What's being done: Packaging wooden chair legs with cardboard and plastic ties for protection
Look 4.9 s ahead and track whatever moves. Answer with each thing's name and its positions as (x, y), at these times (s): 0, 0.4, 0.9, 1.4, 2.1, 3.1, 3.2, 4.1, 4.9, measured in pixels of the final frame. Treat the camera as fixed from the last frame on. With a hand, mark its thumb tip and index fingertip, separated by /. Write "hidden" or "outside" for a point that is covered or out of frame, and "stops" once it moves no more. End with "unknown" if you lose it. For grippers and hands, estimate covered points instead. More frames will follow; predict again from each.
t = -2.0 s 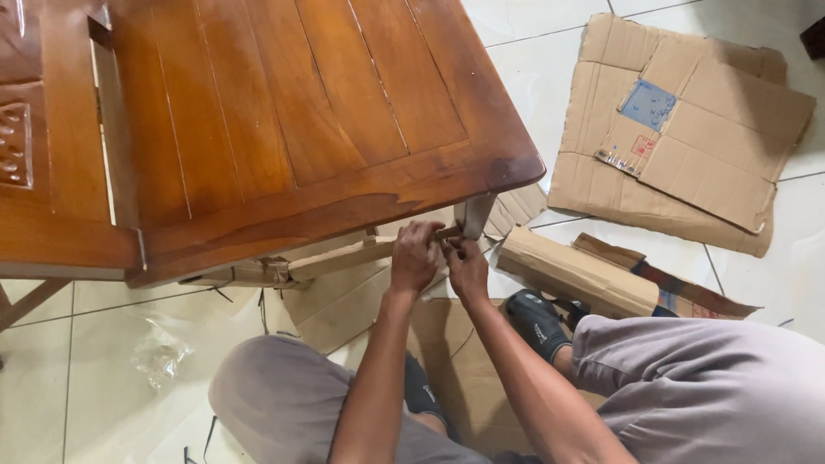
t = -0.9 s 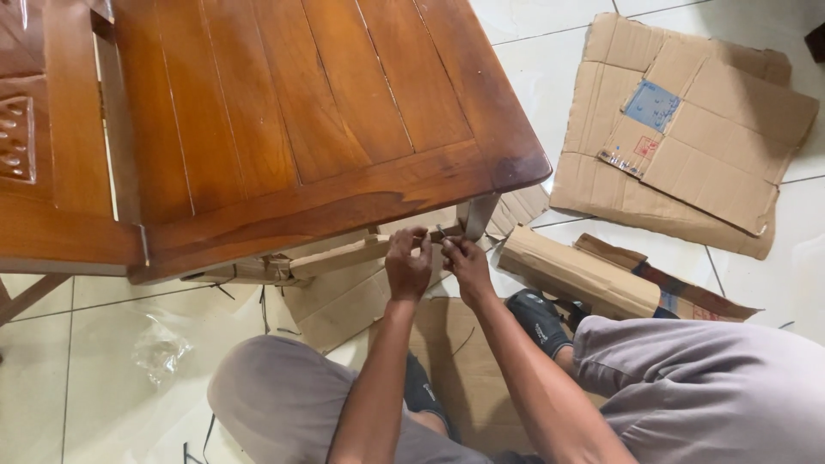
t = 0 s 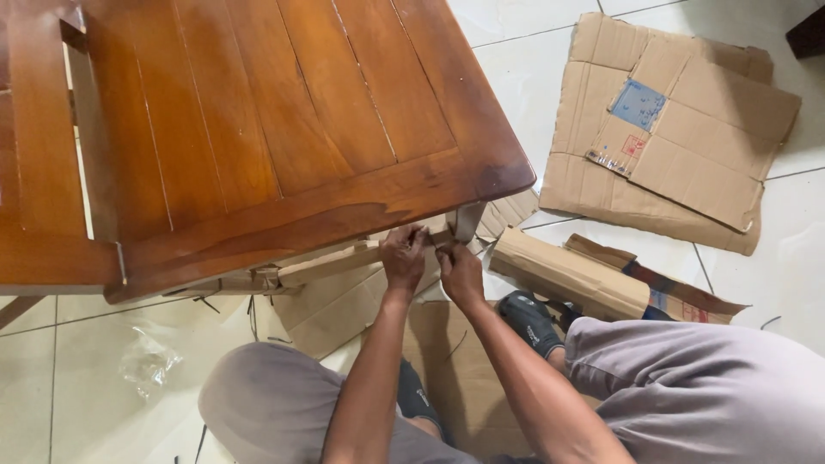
left hand: (425, 228)/(424, 231) (423, 224)/(425, 229) (423, 223)/(424, 226) (426, 226)/(429, 214) (427, 237)/(418, 219) (434, 238)/(437, 234) (434, 240)/(436, 237) (432, 240)/(428, 237) (430, 243)/(430, 240)

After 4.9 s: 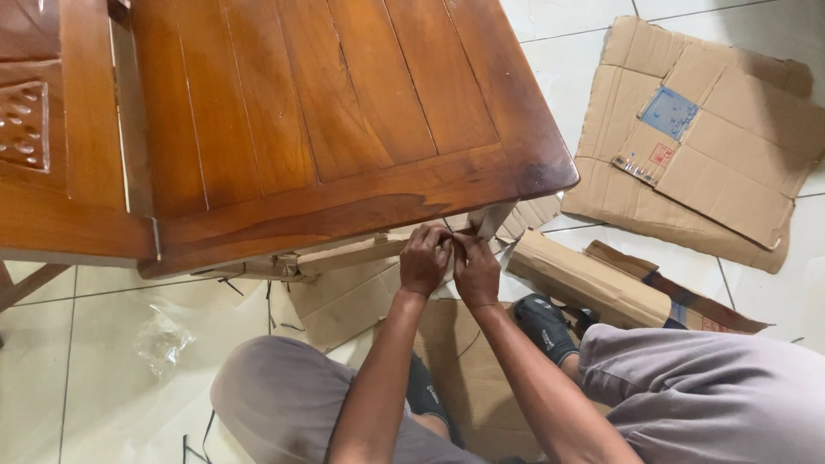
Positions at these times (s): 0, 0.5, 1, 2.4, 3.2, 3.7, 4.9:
left hand: (450, 240)/(450, 237) (450, 239)/(451, 236) (453, 239)/(451, 237) (449, 235)/(452, 233) (446, 246)/(448, 236) (449, 292)/(448, 284) (436, 304)/(438, 297)
right hand: (455, 242)/(451, 237) (454, 242)/(452, 239) (456, 241)/(454, 238) (461, 257)/(462, 257) (485, 302)/(490, 290) (476, 308)/(478, 300) (447, 321)/(442, 313)

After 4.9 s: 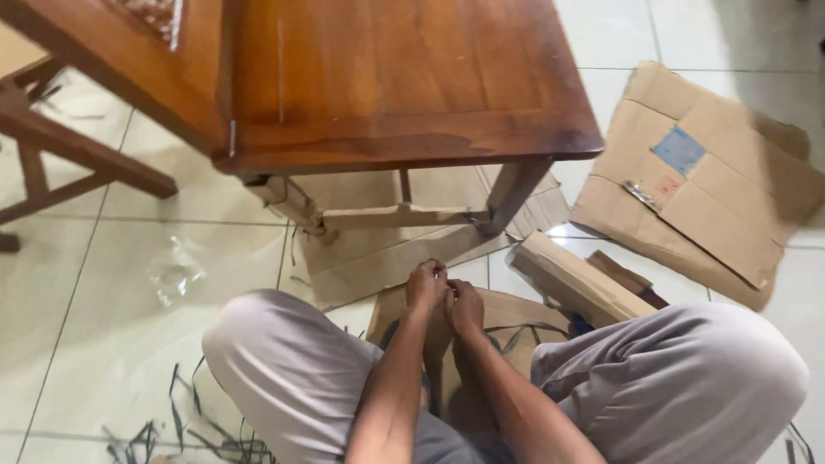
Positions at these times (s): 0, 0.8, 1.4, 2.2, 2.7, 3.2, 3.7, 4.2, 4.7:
black plastic tie: hidden hidden (313, 336) (432, 244) (455, 251) (450, 247) (445, 229) (424, 222) (421, 229)
left hand: (442, 273)/(444, 269) (311, 342)/(302, 332) (296, 333)/(294, 322) (395, 255)/(399, 237) (420, 222)/(421, 216) (422, 230)/(416, 219) (428, 230)/(423, 205) (422, 217)/(418, 217) (416, 210)/(412, 212)
right hand: (450, 290)/(446, 283) (333, 345)/(330, 340) (324, 328)/(324, 325) (432, 261)/(431, 259) (457, 269)/(455, 266) (455, 266)/(452, 262) (445, 235)/(447, 231) (428, 232)/(429, 226) (426, 233)/(425, 227)

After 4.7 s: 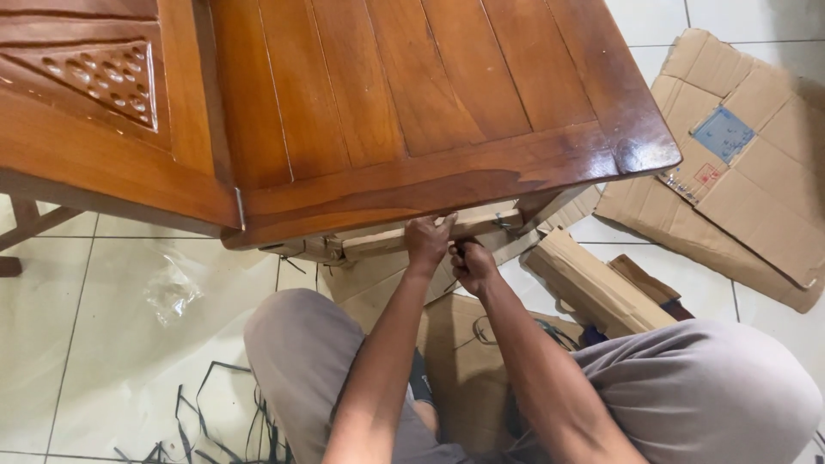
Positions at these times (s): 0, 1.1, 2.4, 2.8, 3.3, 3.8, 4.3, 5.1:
left hand: (450, 221)/(444, 222) (459, 246)/(457, 246) (450, 248)/(452, 246) (455, 238)/(452, 239) (450, 220)/(450, 233) (454, 230)/(450, 234) (456, 230)/(456, 233) (459, 238)/(455, 231)
right hand: (460, 246)/(458, 239) (458, 262)/(457, 258) (469, 244)/(460, 231) (464, 239)/(455, 228) (461, 236)/(457, 235) (458, 241)/(454, 242) (461, 235)/(468, 234) (464, 237)/(457, 232)

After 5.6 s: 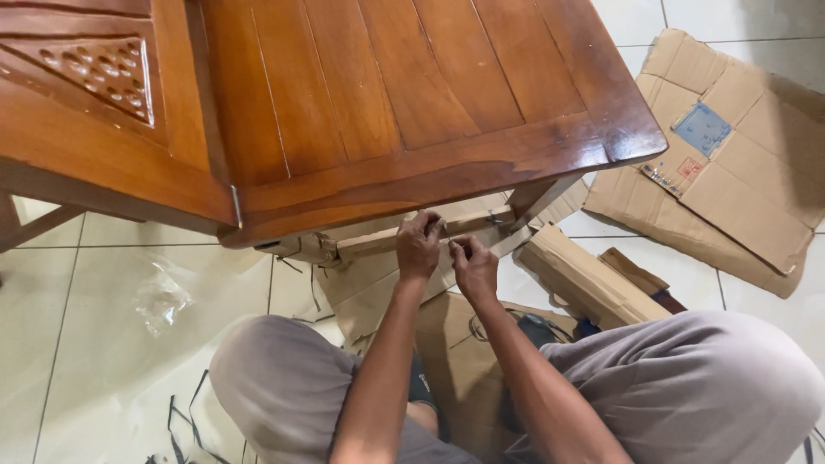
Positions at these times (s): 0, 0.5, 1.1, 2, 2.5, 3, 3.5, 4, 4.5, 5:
right hand: (454, 245)/(452, 244) (455, 253)/(454, 239) (453, 258)/(449, 249) (460, 248)/(449, 241) (452, 242)/(447, 233) (453, 238)/(451, 239) (456, 229)/(462, 228) (449, 235)/(448, 234) stops

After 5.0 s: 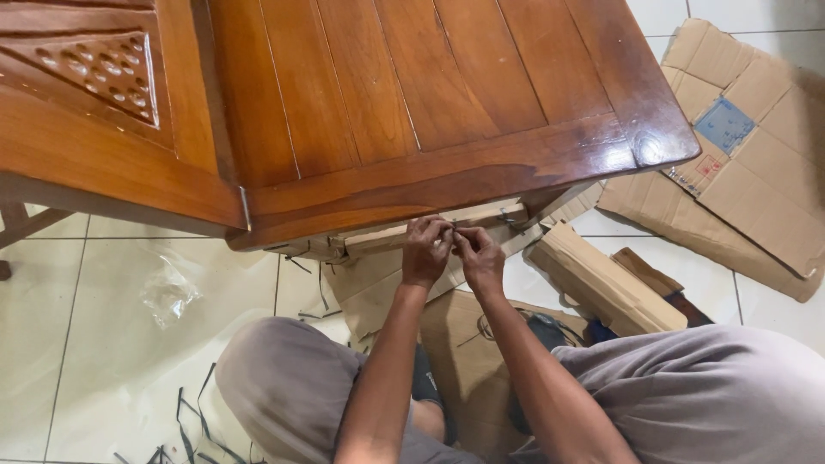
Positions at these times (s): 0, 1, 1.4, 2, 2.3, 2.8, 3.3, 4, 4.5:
left hand: (451, 230)/(452, 229) (451, 226)/(448, 226) (450, 226)/(447, 225) (425, 232)/(417, 218) (413, 251)/(406, 228) (406, 247)/(405, 230) (412, 256)/(402, 224) (347, 306)/(343, 292) (263, 377)/(266, 363)
right hand: (455, 234)/(454, 232) (457, 251)/(459, 257) (452, 250)/(455, 261) (446, 286)/(451, 293) (449, 296)/(454, 303) (453, 307)/(457, 313) (450, 308)/(456, 311) (381, 319)/(386, 317) (320, 371)/(326, 364)

